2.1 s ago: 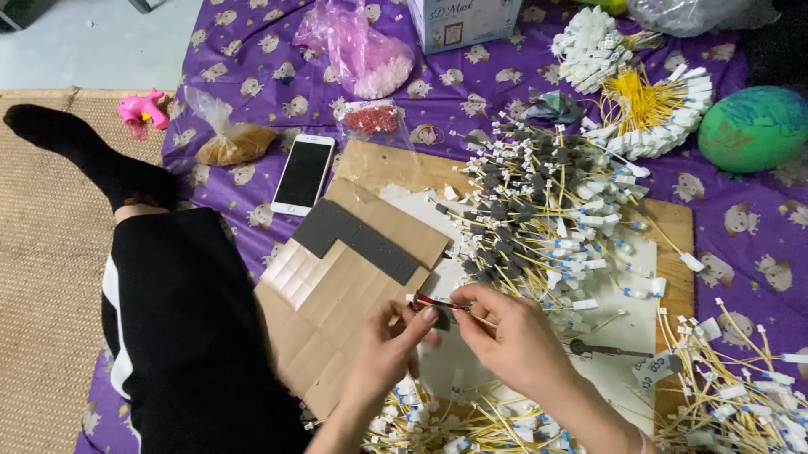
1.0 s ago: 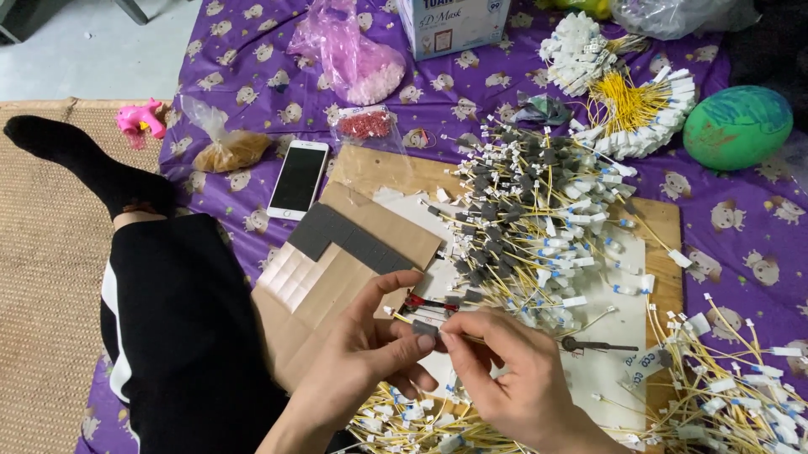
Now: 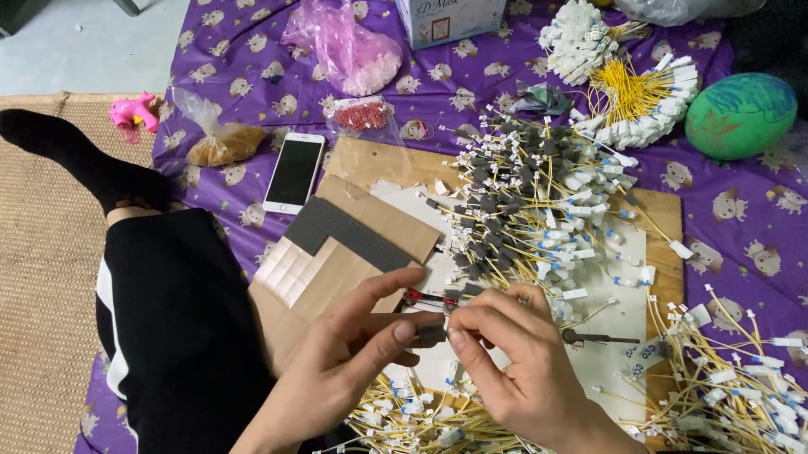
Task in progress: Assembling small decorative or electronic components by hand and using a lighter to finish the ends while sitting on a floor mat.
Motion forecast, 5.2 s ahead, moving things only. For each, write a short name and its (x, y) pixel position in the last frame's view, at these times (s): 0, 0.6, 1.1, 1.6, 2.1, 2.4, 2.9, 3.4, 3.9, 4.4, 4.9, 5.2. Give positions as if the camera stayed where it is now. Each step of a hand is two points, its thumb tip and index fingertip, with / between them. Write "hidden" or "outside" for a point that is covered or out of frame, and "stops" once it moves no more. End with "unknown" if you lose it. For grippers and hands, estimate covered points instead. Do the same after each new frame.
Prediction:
brown backing sheet with gray foam pads: (333, 277) (333, 277) (333, 277) (333, 277) (333, 277) (330, 296) (330, 298) (336, 284) (336, 293) stops
yellow wire with white connectors: hidden hidden hidden (439, 319) (436, 303) (434, 302) (434, 302) (436, 304) (436, 303) (440, 302) (445, 305) (445, 306)
small gray foam pad: hidden hidden hidden hidden hidden hidden hidden hidden (377, 258) (387, 330) (432, 313) (429, 314)
left hand: (410, 331)/(420, 273) (447, 356)/(458, 338) (472, 394)/(476, 390) (436, 346)/(443, 334) (386, 283)/(396, 287) (391, 284)/(404, 259) (396, 269)/(401, 257) (388, 244)/(402, 248) (372, 256)/(381, 263) (375, 329)/(394, 317) (423, 319)/(393, 301) (418, 317)/(389, 303)
right hand: (457, 336)/(450, 342) (461, 342)/(450, 359) (497, 269)/(488, 243) (436, 328)/(415, 306) (447, 309)/(435, 297) (447, 309)/(437, 296) (447, 309)/(437, 296) (449, 311)/(440, 298) (449, 311)/(437, 297) (451, 311)/(441, 300) stops

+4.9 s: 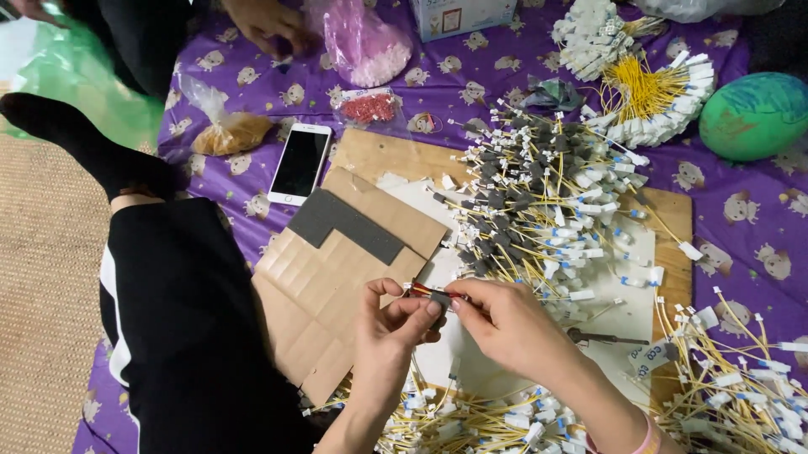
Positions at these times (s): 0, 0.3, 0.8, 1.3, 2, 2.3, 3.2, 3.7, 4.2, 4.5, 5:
yellow wire with white connectors: (452, 296) (452, 297) (452, 301) (445, 314) (442, 326) (442, 332) (479, 341) hidden hidden hidden hidden
small gray foam pad: (438, 304) (435, 305) (437, 306) (432, 294) (430, 320) (427, 324) hidden hidden hidden hidden hidden
left hand: (429, 310)/(399, 291) (424, 308)/(395, 293) (434, 298)/(400, 286) (375, 279)/(428, 287) (397, 322)/(418, 283) (378, 277)/(416, 268) (463, 366)/(478, 334) (477, 372)/(464, 351) (427, 298)/(430, 293) (409, 275)/(417, 270) (381, 271)/(389, 240)
right hand: (462, 309)/(447, 296) (459, 308)/(448, 297) (462, 315)/(445, 298) (464, 324)/(453, 313) (462, 333)/(456, 322) (459, 335)/(449, 329) (484, 338)/(464, 351) (519, 271)/(502, 256) (455, 314)/(432, 278) (451, 300)/(437, 281) (456, 302)/(445, 283)

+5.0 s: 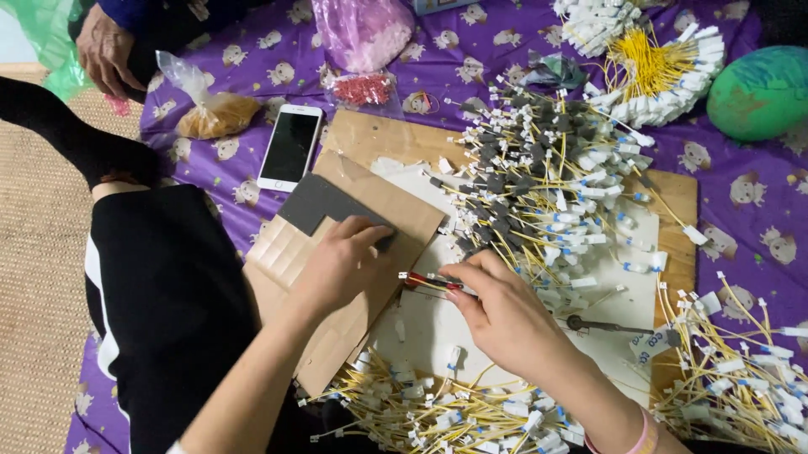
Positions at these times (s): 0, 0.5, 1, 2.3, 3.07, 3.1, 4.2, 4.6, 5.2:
yellow wire with white connectors: (442, 285) (443, 284) (442, 285) (447, 285) (441, 288) (440, 291) (446, 302) (462, 331) hidden
small gray foam pad: hidden hidden (375, 229) (432, 304) (431, 294) (430, 286) (428, 308) hidden hidden
left hand: (378, 262)/(386, 231) (388, 231)/(387, 224) (366, 231)/(382, 211) (427, 295)/(398, 267) (398, 297)/(436, 311) (395, 292)/(442, 300) (406, 293)/(426, 258) (444, 348)/(467, 306) (414, 335)/(391, 344)
right hand: (456, 294)/(445, 274) (456, 294)/(443, 272) (456, 294)/(443, 272) (456, 297)/(450, 286) (458, 299)/(450, 289) (458, 303)/(450, 291) (456, 316)/(447, 314) (471, 335)/(453, 344) (508, 261)/(496, 236)

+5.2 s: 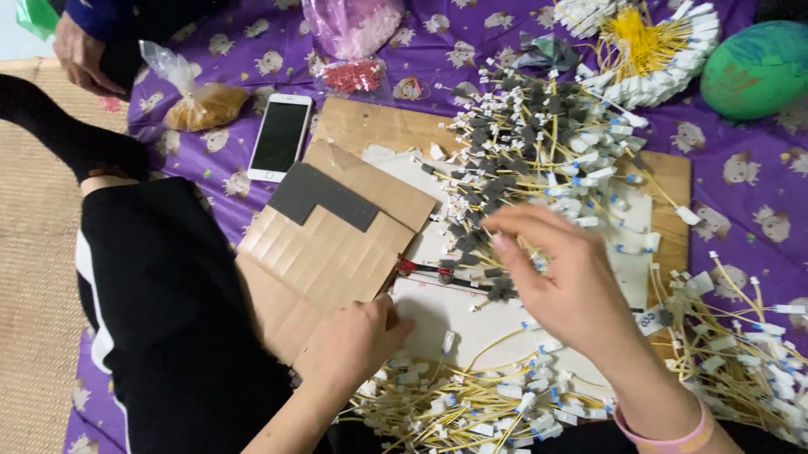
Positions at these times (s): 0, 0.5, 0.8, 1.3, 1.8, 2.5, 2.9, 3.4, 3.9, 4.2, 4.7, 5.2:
yellow wire with white connectors: hidden (436, 331) (427, 312) (430, 274) (432, 276) (431, 278) (433, 275) (435, 277) (433, 277) (434, 277) (428, 286) (427, 292)
small gray foam pad: hidden hidden hidden hidden hidden hidden (347, 258) (410, 294) (419, 294) (420, 292) (417, 294) (413, 298)
left hand: (406, 327)/(384, 336) (451, 398)/(460, 382) (366, 294)/(372, 276) (383, 249)/(388, 268) (367, 244)/(369, 210) (347, 204)/(367, 203) (336, 236)/(355, 248) (404, 298)/(379, 266) (412, 289)/(385, 267) (414, 278)/(386, 261) (373, 286)/(427, 303) (411, 315)/(409, 263)
right hand: (496, 248)/(483, 224) (439, 339)/(408, 315) (447, 336)/(412, 298) (441, 287)/(424, 264) (444, 286)/(431, 268) (446, 287)/(430, 270) (447, 281)/(431, 264) (445, 288)/(433, 273) (446, 289)/(432, 273) (444, 291)/(431, 272) (447, 297)/(438, 288) (442, 301)/(433, 293)

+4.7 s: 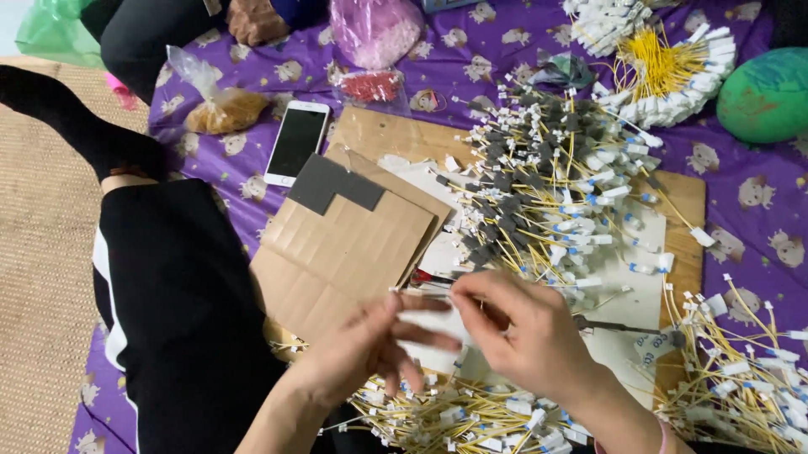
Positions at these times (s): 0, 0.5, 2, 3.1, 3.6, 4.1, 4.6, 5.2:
brown backing sheet with gray foam pads: (338, 250) (338, 250) (338, 250) (338, 250) (344, 251) (342, 252) (338, 263) (335, 282)
left hand: (390, 292)/(441, 311) (427, 323)/(426, 271) (474, 359)/(501, 334) (409, 270)/(408, 270) (323, 224)/(318, 196) (299, 203)/(312, 193) (311, 222)/(308, 198) (289, 239)/(303, 219)
right hand: (463, 306)/(455, 296) (460, 310)/(452, 302) (483, 332)/(465, 339) (454, 281)/(437, 266) (456, 293)/(449, 278) (457, 292)/(446, 271) (456, 291)/(448, 274) (464, 294)/(455, 279)

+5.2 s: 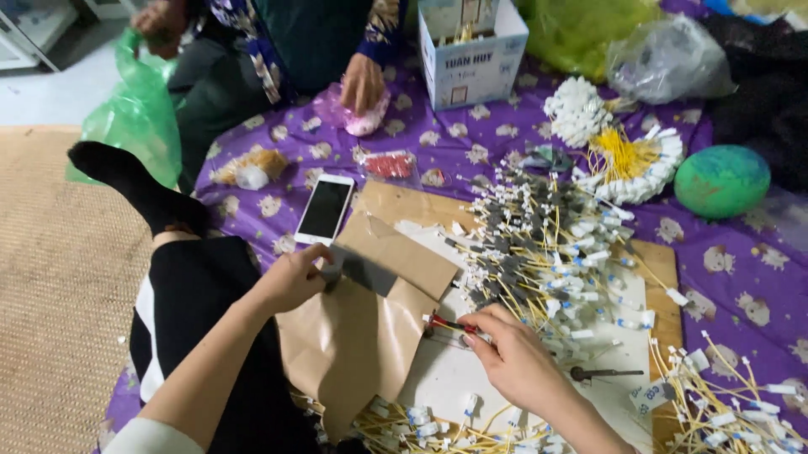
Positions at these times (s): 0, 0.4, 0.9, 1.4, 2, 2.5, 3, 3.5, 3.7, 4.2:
yellow wire with white connectors: (460, 329) (463, 331) (458, 328) (460, 330) (458, 335) (454, 340) (461, 341) (469, 347) (479, 360) hidden
small gray foam pad: (331, 264) (336, 327) (445, 359) (444, 337) (444, 340) (448, 324) (452, 333) (455, 344) (466, 363) hidden
left hand: (314, 284)/(328, 267) (339, 328)/(344, 337) (440, 368)/(443, 332) (437, 342)/(411, 341) (445, 336)/(416, 342) (405, 301)/(451, 320) (439, 340)/(441, 312) (439, 339)/(450, 310) (470, 390)/(470, 334) (488, 396)/(502, 358)
right hand: (471, 338)/(462, 325) (474, 345)/(463, 315) (469, 357)/(459, 352) (471, 344)/(459, 329) (468, 348)/(457, 333) (475, 350)/(465, 342) (475, 356)/(468, 346) (478, 360)/(472, 359) (491, 363)/(477, 377) (492, 376)/(482, 387)

